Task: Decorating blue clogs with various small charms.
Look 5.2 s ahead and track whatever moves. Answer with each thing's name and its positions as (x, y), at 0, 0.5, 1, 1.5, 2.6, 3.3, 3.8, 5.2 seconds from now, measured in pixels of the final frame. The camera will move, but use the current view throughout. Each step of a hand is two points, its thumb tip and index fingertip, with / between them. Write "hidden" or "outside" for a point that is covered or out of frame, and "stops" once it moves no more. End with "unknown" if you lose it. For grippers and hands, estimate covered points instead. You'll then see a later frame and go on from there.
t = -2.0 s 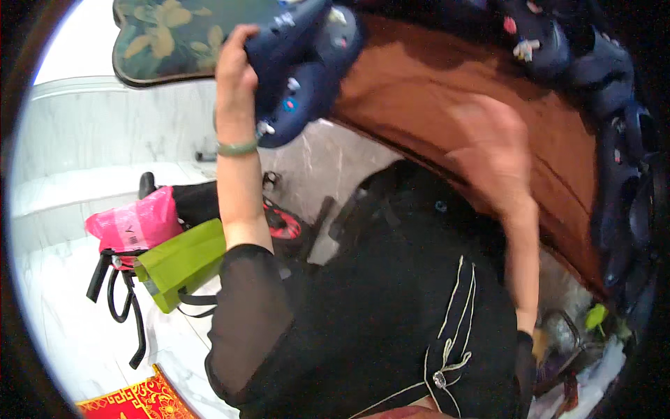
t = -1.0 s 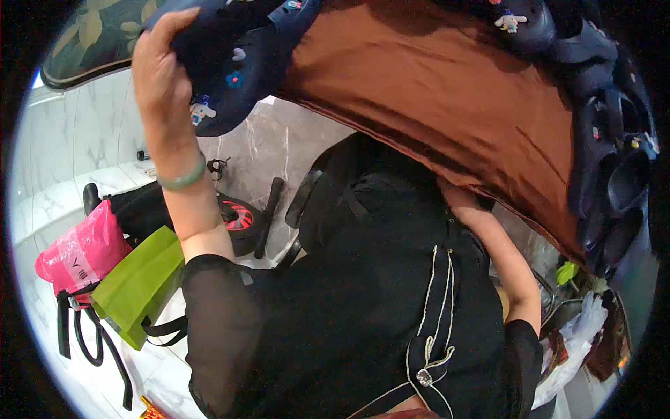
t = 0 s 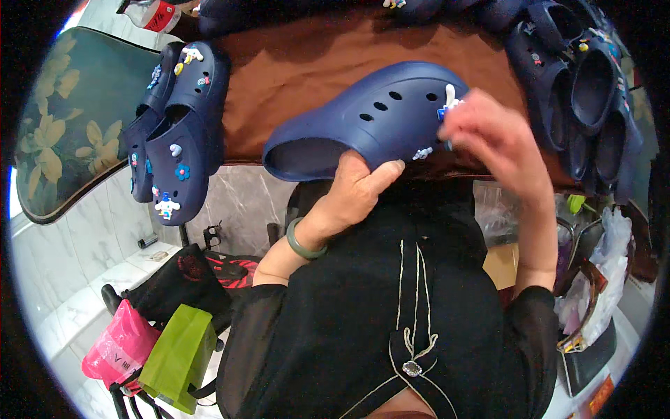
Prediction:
navy clog with charms: (366, 120) (350, 137) (346, 125) (335, 118) (116, 117) (139, 103) (136, 121) (136, 121)
round red and blue charm: (448, 141) (414, 115) (380, 93) (369, 79) hidden hidden hidden hidden
left hand: (398, 163)/(405, 130) (403, 172)/(410, 135) (400, 156)/(407, 127) (398, 142)/(398, 128) (113, 106)/(120, 102) (153, 107)/(136, 114) (441, 68)/(430, 45) (377, 66)/(381, 67)
right hand: (454, 143)/(451, 134) (391, 115)/(393, 99) (399, 109)/(387, 91) (400, 100)/(381, 78) (447, 54)/(441, 47) (434, 61)/(431, 54) (428, 57)/(424, 52) (440, 60)/(438, 52)

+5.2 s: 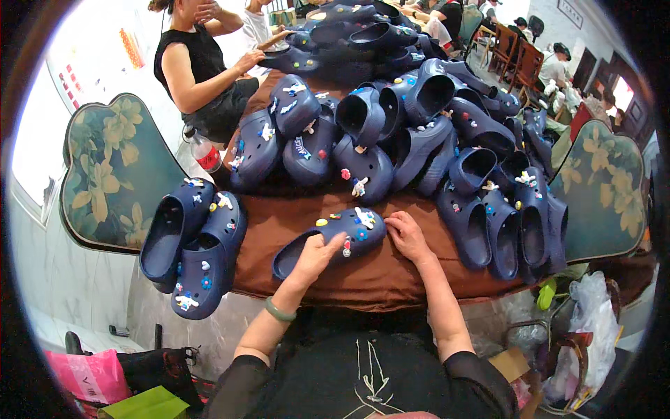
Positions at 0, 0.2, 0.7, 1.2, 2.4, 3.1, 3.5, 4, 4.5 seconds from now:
navy clog with charms: (330, 241) (331, 247) (344, 252) (342, 259) (343, 253) stops
blue flower charm: (361, 235) (360, 239) (366, 239) (368, 240) (368, 237) (365, 239) (366, 240) (361, 234) (385, 236)
white and red racket charm: (347, 247) (347, 252) (361, 254) (366, 261) (366, 258) (367, 262) (378, 248) (391, 231) (393, 226)
round yellow charm: (321, 222) (324, 228) (331, 237) (331, 242) (330, 235) stops
multicolored bar charm: (335, 216) (336, 222) (338, 229) (340, 230) (341, 225) (339, 228) (340, 227) stops
left hand: (344, 237)/(347, 238) (349, 246)/(347, 240) (336, 237)/(349, 231) (343, 248)/(353, 249) (336, 236)/(353, 245) (357, 248)/(360, 246) (354, 250)/(357, 243) (353, 247)/(357, 237) (356, 251)/(360, 235)
right hand: (389, 228)/(387, 222) (389, 231)/(386, 226) (370, 256)/(371, 241) (360, 269)/(369, 256) (362, 257)/(366, 253) (363, 261)/(367, 257) (365, 261)/(365, 261) (382, 234)/(383, 221) (385, 246)/(386, 237)

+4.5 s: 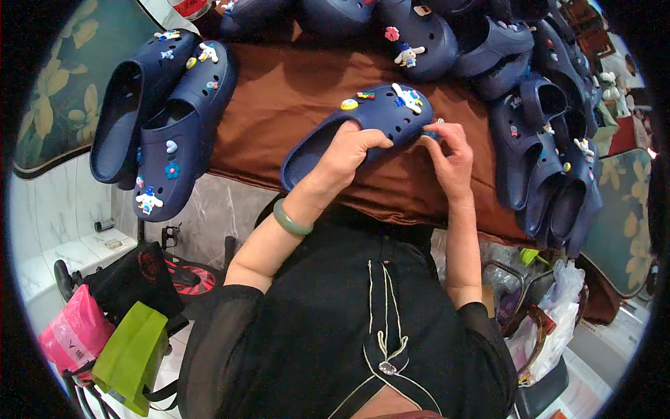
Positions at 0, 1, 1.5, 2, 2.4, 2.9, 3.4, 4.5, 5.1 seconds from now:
navy clog with charms: (358, 131) (363, 138) (367, 156) stops
white cartoon dog charm: (408, 98) (434, 89) (440, 106) (446, 128) (446, 128) hidden hidden hidden hidden
blue flower charm: (431, 133) (443, 147) stops
round yellow charm: (349, 104) (365, 112) (378, 133) (374, 117) (373, 119) (419, 103) hidden (417, 104) (417, 104)
multicolored bar charm: (365, 95) (384, 104) hidden hidden hidden (406, 125) (398, 124) (404, 125) (407, 126)
left hand: (388, 141)/(396, 119) (400, 161)/(407, 125) (395, 194)/(407, 160) (394, 173)/(407, 157) (393, 174)/(404, 155) (398, 186)/(418, 152) (395, 176)/(409, 156) (391, 187)/(410, 151) (409, 175)/(418, 150)
right hand: (422, 141)/(426, 131) (436, 87)/(434, 82) (384, 140)/(374, 125) (379, 111)/(378, 111) (377, 112)/(376, 112) (420, 94)/(418, 95) (397, 117)/(400, 115) (406, 125)/(407, 124) (411, 125)/(414, 128)

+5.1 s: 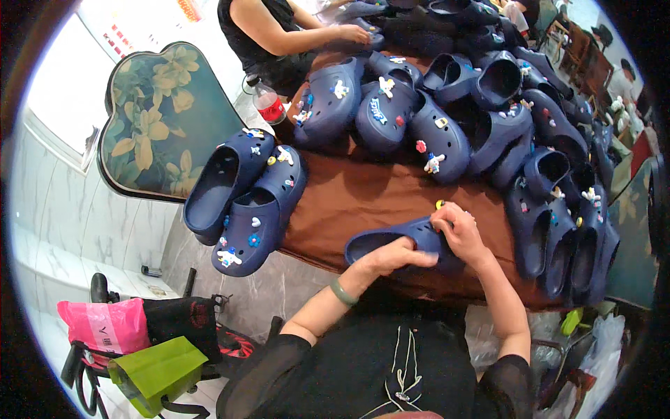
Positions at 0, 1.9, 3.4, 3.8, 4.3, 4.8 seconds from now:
white cartoon dog charm: hidden (443, 220) (439, 221) (449, 206) (438, 219) (439, 222)
multicolored bar charm: (432, 221) (488, 216) stops
left hand: (435, 258)/(443, 239) (420, 240)/(427, 228) (422, 257)/(429, 229) (421, 253)/(430, 232) stops
right hand: (436, 220)/(439, 222) (442, 225)/(445, 213) (444, 226)/(445, 207) (457, 210)/(457, 205) (458, 231)/(448, 220) (449, 223)/(451, 212)

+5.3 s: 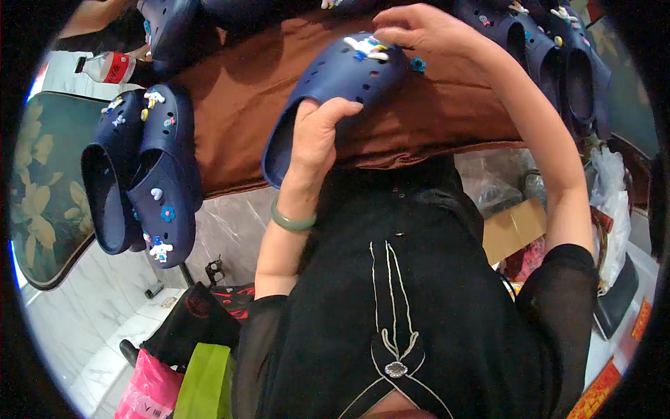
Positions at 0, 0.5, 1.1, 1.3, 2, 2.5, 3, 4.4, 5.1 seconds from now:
white cartoon dog charm: (366, 48) (348, 48) (365, 51) (368, 49) (383, 50) (383, 50) (401, 67) (397, 63) (397, 58)
white and red racket charm: (397, 45) (400, 47) (396, 81) (408, 72) (424, 56) (421, 49) stops
left hand: (353, 105)/(354, 77) (336, 98)/(336, 79) (350, 101)/(348, 77) (352, 100)/(349, 76) (354, 98)/(357, 75) (358, 97)/(363, 72) (371, 120)/(371, 80) (369, 99)/(374, 86) (358, 75)/(374, 85)
right hand: (382, 40)/(378, 32) (418, 48)/(417, 37) (402, 83)/(403, 76) (410, 81)/(407, 75) (428, 63)/(419, 54) (426, 56)/(417, 50) stops

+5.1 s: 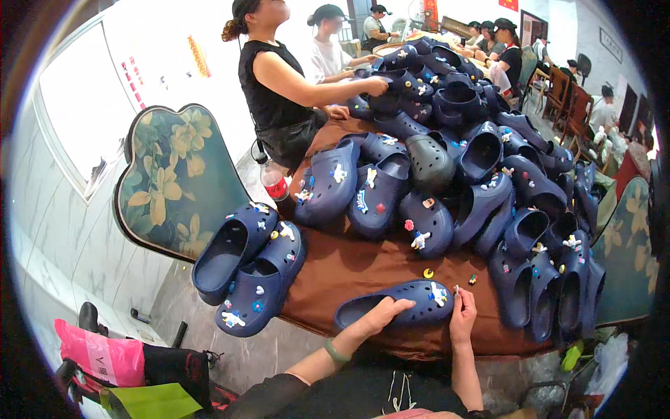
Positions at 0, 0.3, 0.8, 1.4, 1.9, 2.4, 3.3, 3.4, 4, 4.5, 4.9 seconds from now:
navy clog with charms: (396, 306) (395, 315) (393, 311) (391, 315) (391, 314) (388, 319) (397, 300) stops
white cartoon dog charm: (439, 294) (438, 305) (437, 305) hidden hidden hidden (424, 279) stops
blue flower charm: hidden hidden hidden hidden hidden hidden (451, 299) (451, 299) (413, 301) (406, 305) (401, 303)
white and red racket charm: (456, 289) (457, 299) (433, 297) (404, 306) (403, 307) (401, 316) (391, 281) stops
left hand: (413, 299)/(419, 307) (410, 312)/(416, 312) (413, 331)/(420, 304) (414, 339)/(420, 310) (411, 338)/(420, 310) (407, 348)/(415, 321) (398, 291)/(408, 293) (396, 287)/(407, 290) (392, 281)/(409, 288) (391, 281)/(405, 297) (408, 303)/(406, 300)
right hand: (457, 295)/(456, 289) (458, 304)/(457, 298) (436, 304)/(438, 295) (413, 313)/(413, 305) (415, 317)/(410, 307) (412, 327)/(407, 317) (454, 301)/(458, 295) (451, 302)/(456, 296) (413, 306)/(419, 298) (408, 315)/(411, 304) (407, 325)/(404, 308)

